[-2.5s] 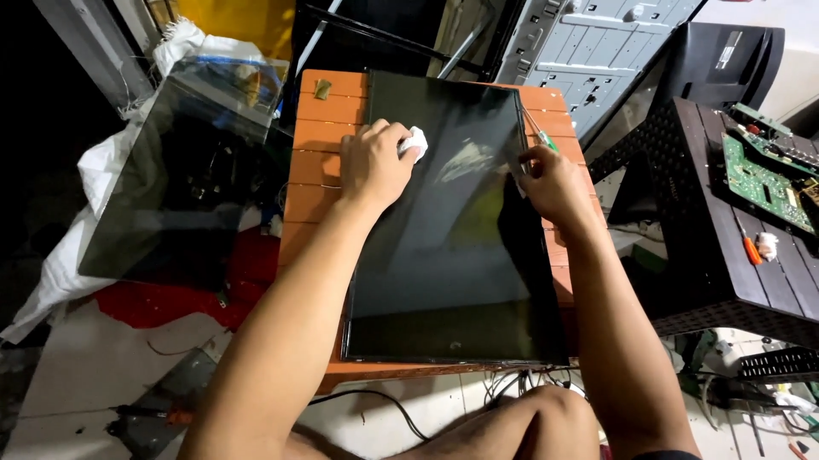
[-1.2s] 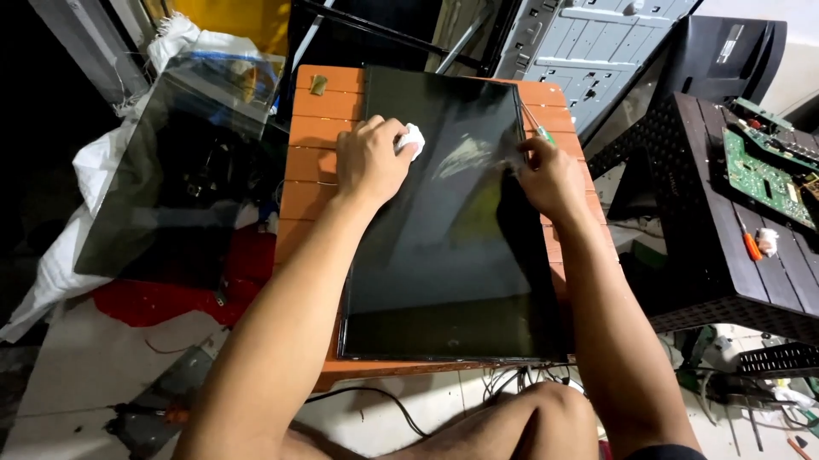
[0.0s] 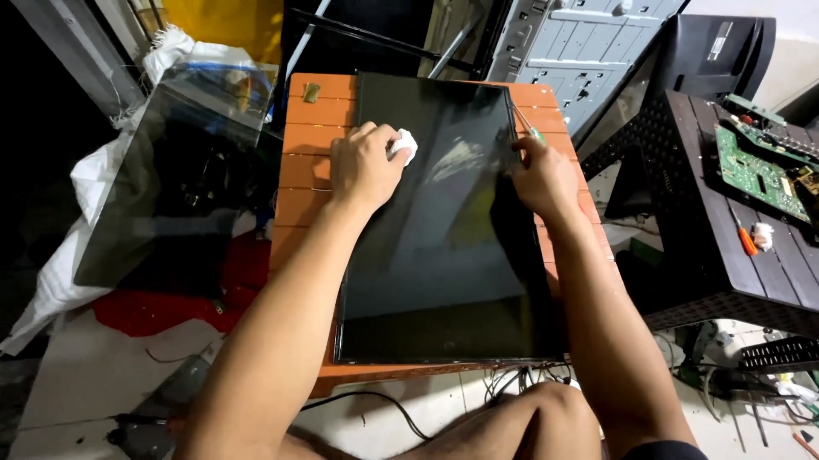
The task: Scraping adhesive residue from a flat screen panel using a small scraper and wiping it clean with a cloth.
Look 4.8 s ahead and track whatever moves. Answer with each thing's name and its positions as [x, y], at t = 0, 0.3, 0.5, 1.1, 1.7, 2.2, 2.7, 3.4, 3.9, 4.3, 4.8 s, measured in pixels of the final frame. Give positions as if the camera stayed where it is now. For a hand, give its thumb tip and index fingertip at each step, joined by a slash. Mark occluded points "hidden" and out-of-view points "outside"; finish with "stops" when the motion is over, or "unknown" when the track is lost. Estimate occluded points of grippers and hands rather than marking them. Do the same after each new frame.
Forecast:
crumpled white tissue: [403, 144] [404, 145] [406, 145] [405, 145] [405, 147] [406, 145] [408, 146] [412, 143] [512, 185] [442, 129] [483, 136]
thin metal scraper blade: [508, 158] [500, 154] [500, 152] [506, 151] [495, 156] [511, 161] [498, 157] [497, 160] [593, 87] [549, 99] [510, 123]
left hand: [405, 153]/[397, 142] [406, 153]/[398, 142] [406, 153]/[398, 142] [407, 153]/[399, 143] [407, 153]/[400, 144] [407, 152]/[400, 142] [408, 152]/[400, 142] [412, 151]/[404, 139] [515, 194]/[509, 179] [441, 137]/[435, 130] [484, 143]/[472, 135]
right hand: [517, 170]/[512, 152] [507, 171]/[503, 150] [511, 167]/[505, 150] [513, 167]/[508, 149] [505, 174]/[501, 157] [517, 172]/[512, 155] [508, 168]/[503, 154] [503, 174]/[502, 154] [580, 121]/[607, 80] [550, 120]/[560, 86] [493, 150]/[512, 115]

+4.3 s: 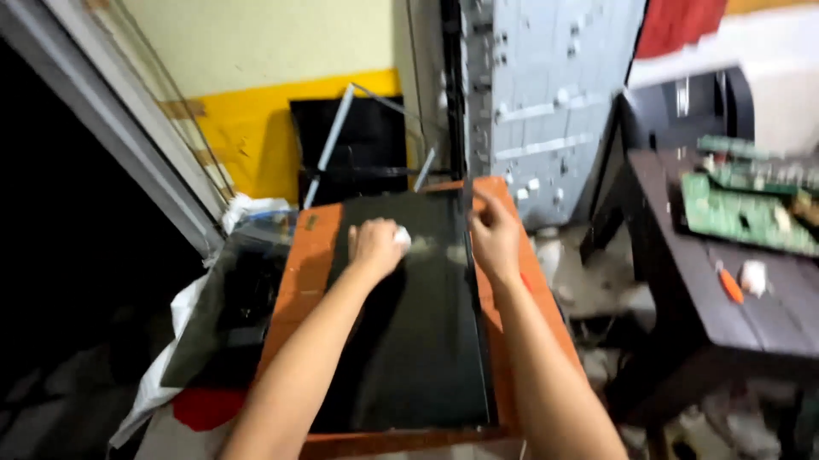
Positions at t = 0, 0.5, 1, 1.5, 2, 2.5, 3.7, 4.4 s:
crumpled white tissue: [402, 238] [429, 237] [420, 254] [340, 256] [337, 254] hidden [331, 246] [333, 243]
thin metal scraper blade: [467, 201] [448, 223] [442, 229] [457, 254] [452, 265] hidden [446, 253] [433, 257]
left hand: [401, 244]/[397, 239] [430, 243]/[422, 238] [418, 253]/[419, 256] [337, 260]/[334, 253] [338, 259]/[332, 257] unknown
right hand: [473, 216]/[473, 190] [439, 247]/[449, 217] [448, 252]/[454, 235] [474, 253]/[472, 231] [467, 275]/[459, 257] [472, 251]/[480, 248] [474, 265]/[473, 259] [464, 260]/[464, 254]

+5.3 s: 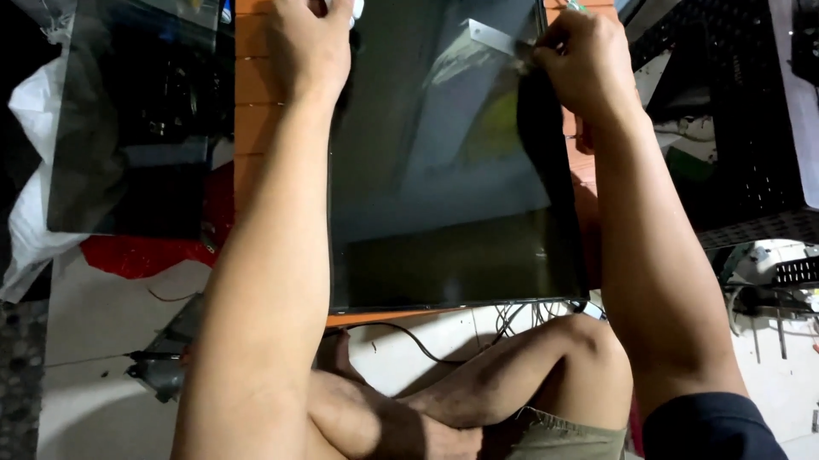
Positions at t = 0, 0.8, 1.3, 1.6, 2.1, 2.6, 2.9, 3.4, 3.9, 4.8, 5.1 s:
crumpled white tissue: [354, 8] outside outside outside [502, 1] outside outside outside outside outside outside
thin metal scraper blade: [495, 38] [503, 54] [487, 60] outside outside outside outside outside stops
left hand: outside/[332, 17] outside outside outside [489, 16]/outside outside outside outside outside stops
right hand: [546, 57]/[550, 46] [546, 63]/[550, 60] [539, 67]/[539, 64] [591, 13]/[599, 11] outside [552, 11]/[559, 3] [521, 11]/[521, 4] outside outside stops

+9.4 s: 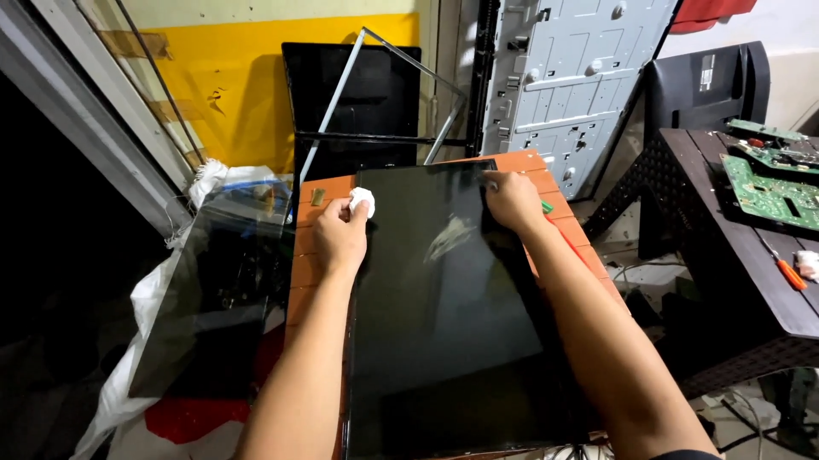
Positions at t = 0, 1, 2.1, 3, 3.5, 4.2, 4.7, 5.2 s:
thin metal scraper blade: [488, 183] [482, 184] [465, 192] [461, 193] [465, 184] [485, 184] [462, 193] [441, 206]
right hand: [490, 188]/[483, 176] [487, 194]/[476, 179] [479, 202]/[466, 185] [469, 203]/[453, 187] [475, 197]/[465, 179] [486, 191]/[487, 182] [469, 204]/[466, 193] [449, 215]/[444, 204]

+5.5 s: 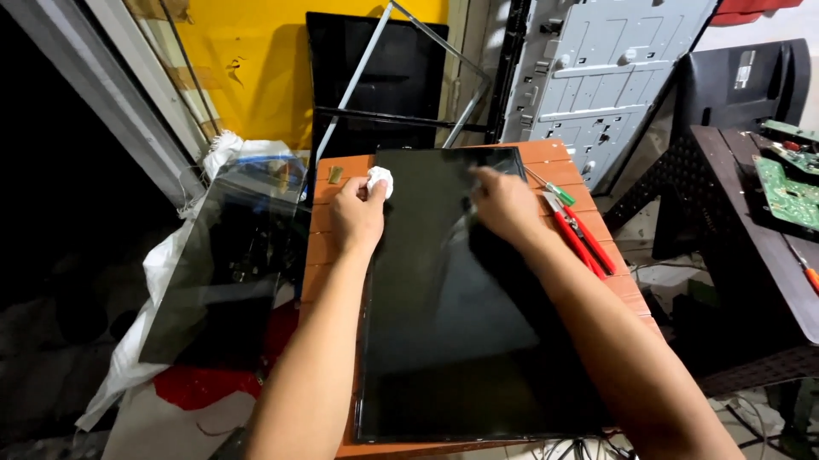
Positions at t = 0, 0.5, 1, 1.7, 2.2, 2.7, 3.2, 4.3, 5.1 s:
crumpled white tissue: [380, 180] [377, 181] [380, 183] [382, 182] [381, 181] [380, 179] [385, 180] [371, 169] [448, 211]
thin metal scraper blade: [472, 179] [500, 181] [484, 183] [454, 193] [441, 195] [461, 188] [480, 188] [433, 204] [490, 160]
left hand: [382, 183]/[374, 183] [380, 185]/[372, 186] [382, 186]/[373, 185] [384, 185]/[376, 185] [383, 183]/[376, 183] [383, 183]/[375, 183] [388, 182]/[379, 183] [373, 170]/[367, 173] [445, 217]/[442, 208]
right hand: [479, 194]/[474, 178] [504, 191]/[504, 179] [491, 198]/[486, 184] [467, 209]/[461, 195] [458, 213]/[451, 196] [472, 202]/[463, 182] [484, 196]/[480, 183] [446, 218]/[436, 202] [499, 179]/[497, 158]

